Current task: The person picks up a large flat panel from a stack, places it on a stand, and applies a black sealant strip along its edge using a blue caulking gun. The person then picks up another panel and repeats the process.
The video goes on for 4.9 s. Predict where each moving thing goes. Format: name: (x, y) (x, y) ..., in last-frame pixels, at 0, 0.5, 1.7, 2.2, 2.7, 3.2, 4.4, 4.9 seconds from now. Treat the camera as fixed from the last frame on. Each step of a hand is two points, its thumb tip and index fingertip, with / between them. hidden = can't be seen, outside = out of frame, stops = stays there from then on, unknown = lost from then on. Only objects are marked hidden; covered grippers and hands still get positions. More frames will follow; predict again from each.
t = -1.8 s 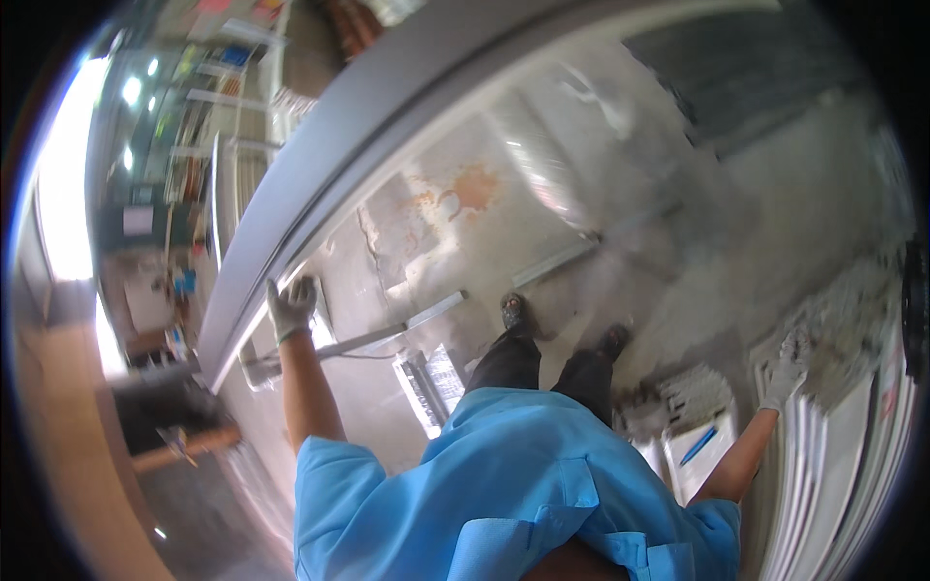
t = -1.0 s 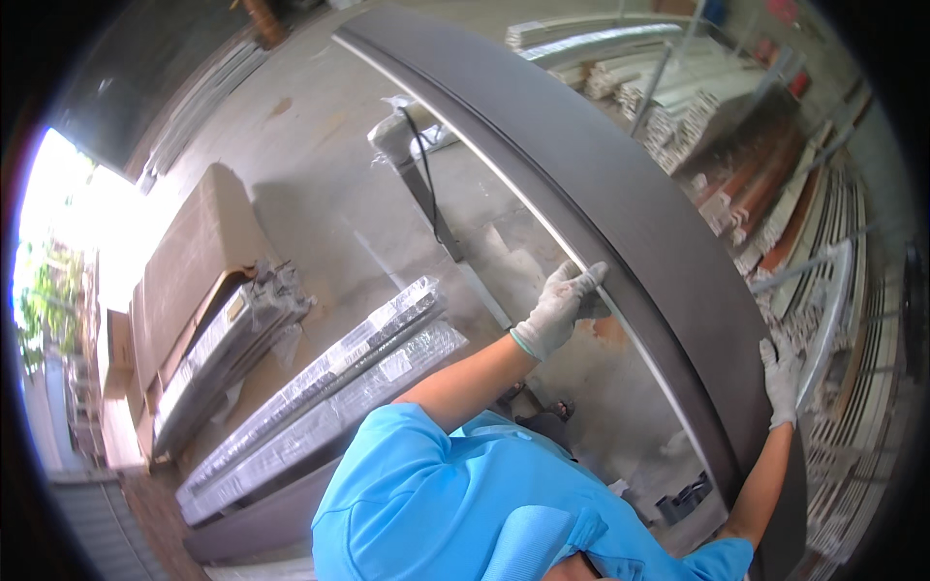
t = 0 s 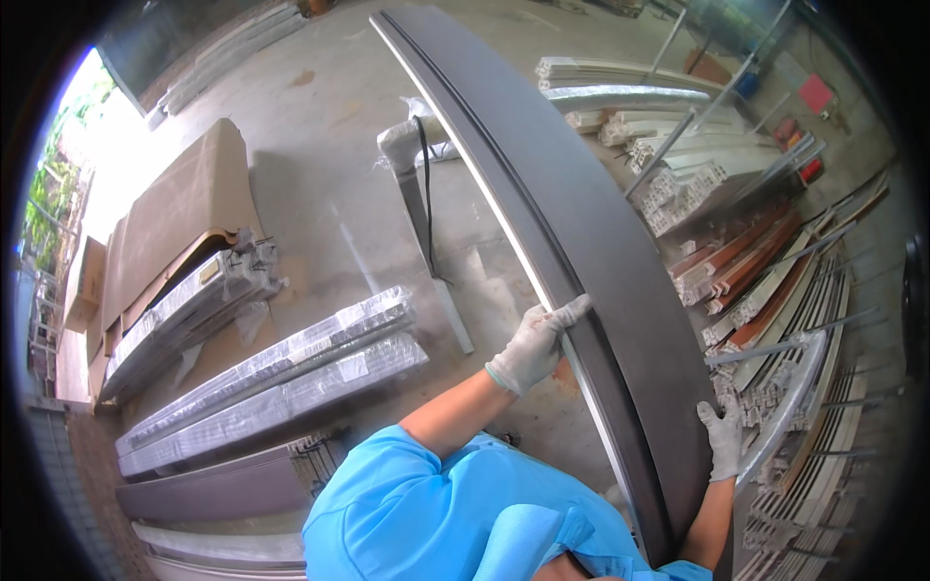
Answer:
long grey-brown wood-grain panel: (618, 276) (608, 281) (536, 337) (462, 427) (343, 471) (256, 492) (215, 507) (224, 504)
left hand: (583, 296)/(601, 299) (576, 308)/(587, 302) (475, 361)/(513, 356) (434, 440)/(471, 420) (351, 495)/(382, 466) (280, 509)/(288, 482) (220, 531)/(236, 518) (218, 528)/(237, 520)
right hand: (701, 404)/(716, 401) (697, 407)/(716, 408) (642, 496)/(694, 468) (583, 568)/(632, 529) outside/(531, 568) (425, 564)/(415, 525) (244, 494)/(245, 468) (234, 491)/(240, 470)

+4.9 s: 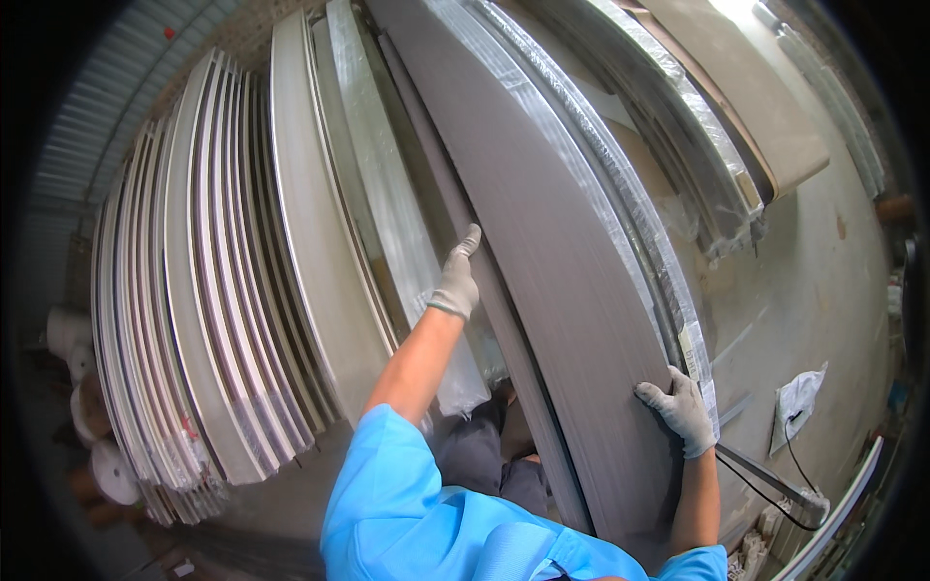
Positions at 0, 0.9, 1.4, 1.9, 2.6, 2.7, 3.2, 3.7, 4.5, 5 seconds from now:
long grey-brown wood-grain panel: (552, 276) (532, 251) (528, 246) (550, 310) (540, 296) (542, 289) (549, 266) (538, 235) (571, 261) (571, 261)
left hand: (473, 224)/(475, 240) (481, 256)/(472, 268) (488, 253)/(471, 271) (494, 311)/(486, 322) (492, 320)/(482, 331) (489, 309)/(480, 320) (461, 264)/(452, 277) (457, 238)/(438, 239) (467, 232)/(447, 215) (648, 455)/(647, 445)
right hand: (640, 386)/(651, 371) (615, 366)/(616, 361) (606, 345)/(613, 345) (666, 475)/(674, 483) (646, 530)/(630, 535) (644, 525)/(630, 530) (620, 466)/(613, 475) (597, 397)/(594, 402) (592, 382)/(593, 382) (627, 535)/(624, 529)

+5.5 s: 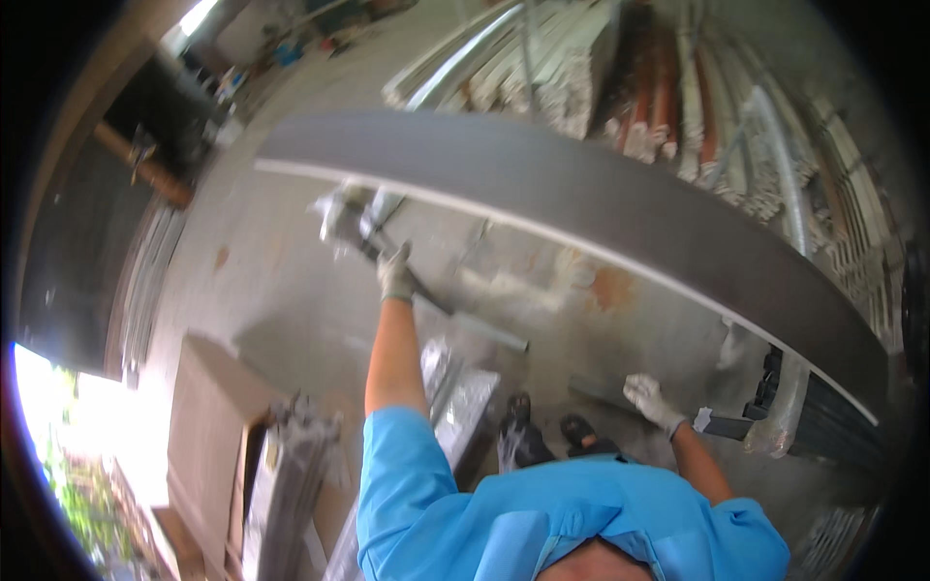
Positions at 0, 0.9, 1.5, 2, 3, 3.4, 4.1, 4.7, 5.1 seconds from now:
black rubber sealing strip: (398, 452) (479, 291) (716, 384) (775, 381) (827, 401) (830, 327) (875, 323) hidden hidden
blue hand tool: outside outside outside outside outside outside (857, 505) hidden (885, 391)
left hand: (407, 240)/(391, 243) (387, 224)/(398, 227) (644, 342)/(651, 335) (759, 384)/(763, 373) (823, 404)/(821, 395) (845, 270)/(838, 262) (848, 308)/(845, 303) (897, 383)/(898, 380) (870, 384)/(871, 381)
right hand: (624, 387)/(625, 382) (535, 350)/(537, 350) (721, 424)/(715, 410) (763, 460)/(765, 449) outside outside (861, 494)/(857, 498) unknown

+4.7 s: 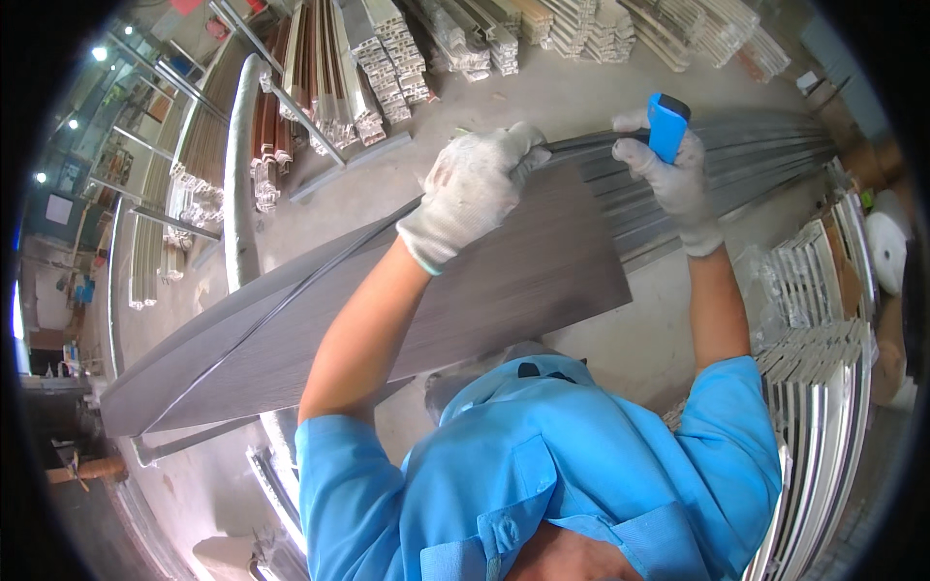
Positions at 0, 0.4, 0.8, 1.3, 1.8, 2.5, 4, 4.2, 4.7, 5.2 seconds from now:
black rubber sealing strip: (312, 279) (348, 271) (354, 267) (383, 251) (393, 249) (401, 245) (347, 258) (363, 250) (374, 245) (365, 247)
blue hand tool: (667, 128) (650, 145) (651, 138) (659, 128) (650, 115) (624, 88) (606, 127) (608, 127) (615, 116) (628, 114)
left hand: (525, 155)/(528, 146) (526, 190)/(528, 182) (527, 193)/(532, 186) (550, 210)/(538, 197) (579, 213)/(550, 195) (592, 211)/(581, 189) (440, 236)/(444, 223) (467, 230)/(471, 214) (476, 218)/(481, 209) (488, 216)/(489, 210)
right hand: (611, 144)/(608, 129) (586, 175)/(589, 168) (595, 178)/(600, 175) (602, 187)/(605, 191) (597, 189)/(598, 192) (598, 171)/(597, 160) (611, 199)/(605, 193) stops

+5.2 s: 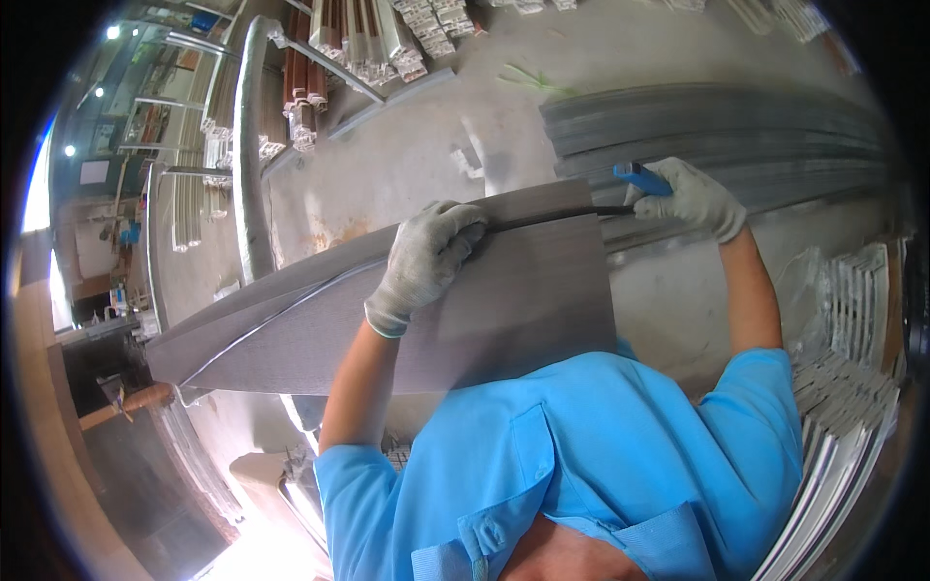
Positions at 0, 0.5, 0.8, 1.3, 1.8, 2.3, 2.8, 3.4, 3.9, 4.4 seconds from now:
black rubber sealing strip: (341, 276) (372, 264) (377, 259) (400, 254) (351, 271) (303, 287) (294, 284) (303, 274) stops
blue hand tool: (644, 180) (646, 190) (641, 188) (637, 187) (647, 164) (607, 142) (542, 174) (438, 234) (427, 230) (315, 264)
left hand: (480, 233)/(482, 224) (501, 231)/(506, 222) (518, 224)/(523, 218) (550, 216)/(556, 214) (534, 240)/(538, 210) (276, 308)/(272, 302) (279, 293)/(277, 290) (290, 278)/(287, 285) stops
right hand: (634, 216)/(636, 206) (634, 224)/(634, 215) (629, 221)/(630, 212) (625, 217)/(624, 211) (640, 186)/(632, 175) (620, 161)/(608, 135) (546, 194)/(541, 164) (452, 238)/(432, 219) (435, 236)/(416, 222) (330, 265)/(335, 251)

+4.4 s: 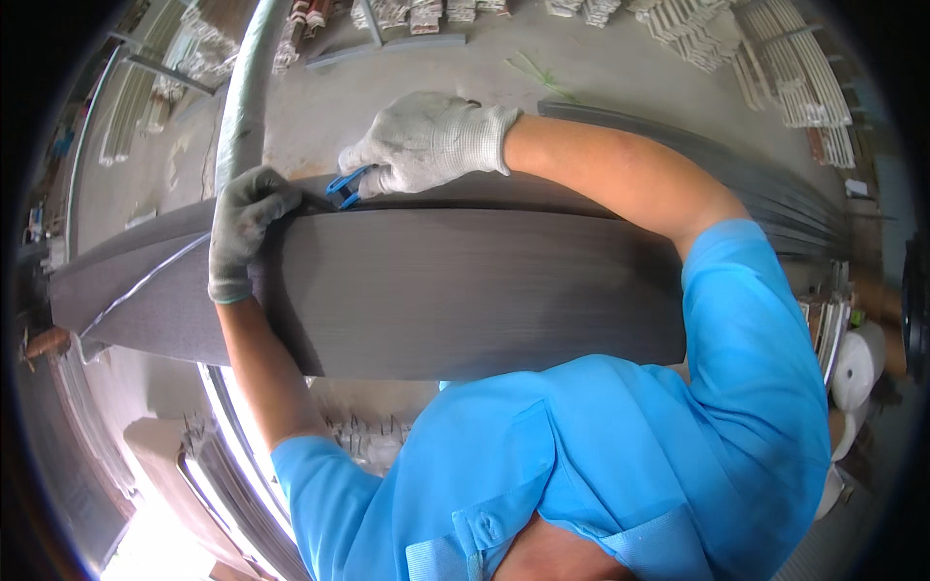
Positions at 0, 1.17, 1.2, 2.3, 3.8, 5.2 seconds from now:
black rubber sealing strip: (310, 200) (179, 222) (178, 222) (174, 221) (105, 259) (84, 258)
blue hand tool: (352, 184) (364, 188) (346, 189) (210, 198) (128, 229) (92, 243)
left hand: (293, 194)/(289, 198) (164, 227)/(165, 232) (163, 226)/(164, 232) (161, 222)/(163, 218) (85, 276)/(87, 274) (81, 257)/(81, 259)
right hand: (381, 190)/(384, 174) (379, 206)/(374, 182) (357, 203)/(350, 182) (207, 210)/(215, 188) (126, 240)/(132, 222) (90, 250)/(90, 230)

